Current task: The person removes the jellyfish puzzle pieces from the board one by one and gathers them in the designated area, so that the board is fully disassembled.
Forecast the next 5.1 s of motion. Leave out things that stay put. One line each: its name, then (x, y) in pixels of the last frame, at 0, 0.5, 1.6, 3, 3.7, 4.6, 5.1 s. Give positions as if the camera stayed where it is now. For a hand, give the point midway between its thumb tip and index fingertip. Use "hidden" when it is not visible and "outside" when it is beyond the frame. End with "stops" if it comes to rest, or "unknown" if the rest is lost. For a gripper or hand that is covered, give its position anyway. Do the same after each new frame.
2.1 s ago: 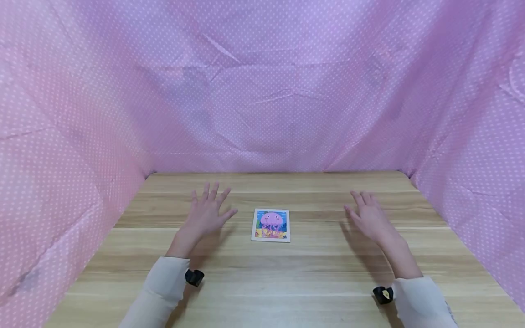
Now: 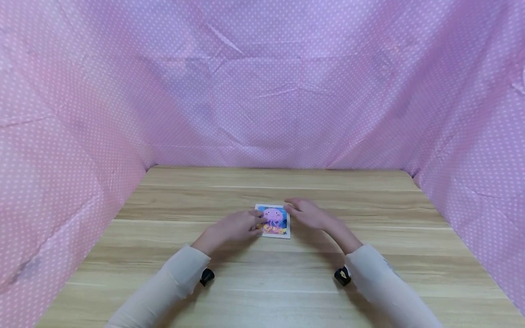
right hand: (284, 203) (271, 204) (259, 209) (254, 210) (252, 211) (260, 207) (265, 202)

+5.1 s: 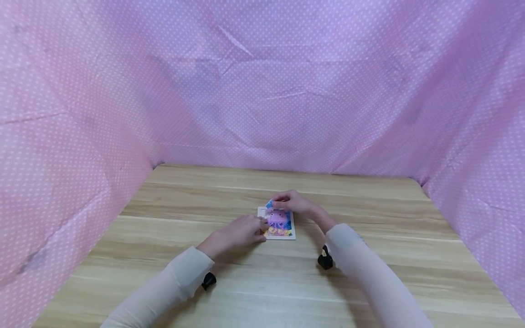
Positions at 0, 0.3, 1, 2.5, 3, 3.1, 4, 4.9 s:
blue and pink corner puzzle piece: (271, 205) (283, 205) (309, 211) (311, 216) stops
right hand: (270, 205) (282, 203) (310, 209) (314, 214) (313, 211) (310, 208) (272, 210) (266, 213)

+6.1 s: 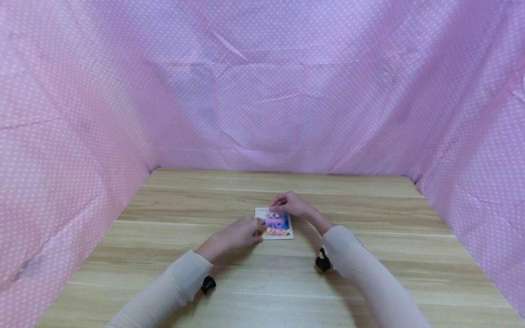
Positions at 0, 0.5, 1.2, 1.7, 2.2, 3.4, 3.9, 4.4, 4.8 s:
pink jellyfish face puzzle piece: (275, 214) (286, 207) (316, 205) (328, 213) stops
right hand: (269, 210) (283, 204) (320, 207) (332, 213) (332, 216) (332, 217) (331, 208) (315, 203) (297, 203)

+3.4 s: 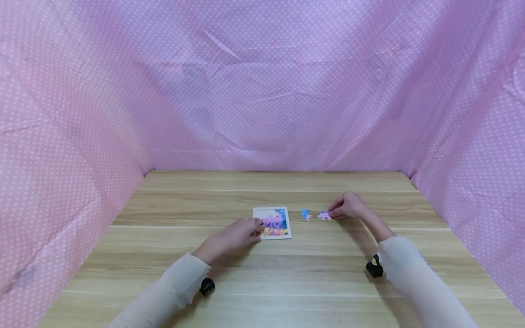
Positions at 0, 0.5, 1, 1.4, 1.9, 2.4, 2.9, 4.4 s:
blue and pink corner puzzle piece: (281, 213) (281, 213) (281, 213) (281, 213) (281, 213) (281, 214) (281, 213) (292, 211)
left hand: (262, 238) (263, 238) (263, 237) (263, 237) (263, 238) (264, 238) (278, 237) (277, 236)
right hand: (329, 215) (328, 206) (312, 201) (294, 202) (278, 208) (276, 214) (276, 214) (292, 207)

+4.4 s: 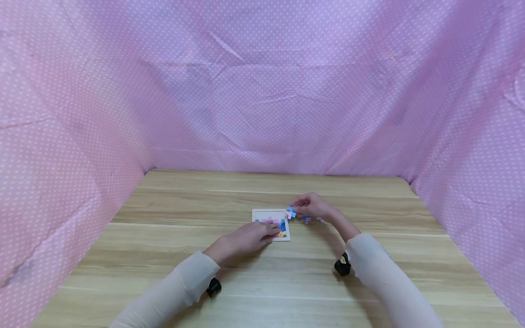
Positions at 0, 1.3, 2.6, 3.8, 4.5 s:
blue and pink corner puzzle piece: (291, 213) (337, 214) (344, 219) stops
left hand: (276, 237) (263, 237) stops
right hand: (291, 210) (340, 211) (346, 217) (306, 206) (279, 219)

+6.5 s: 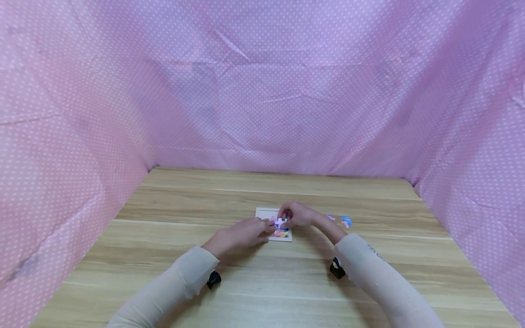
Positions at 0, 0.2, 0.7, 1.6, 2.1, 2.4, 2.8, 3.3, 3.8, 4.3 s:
pink and dark blue edge puzzle piece: (282, 221) (281, 221) (282, 221) (281, 221) (283, 220) (282, 220) (282, 220) (285, 218) (301, 219) (326, 219)
right hand: (279, 226) (279, 225) (278, 225) (278, 223) (279, 223) (279, 223) (279, 222) (284, 221) (303, 221) (328, 222)

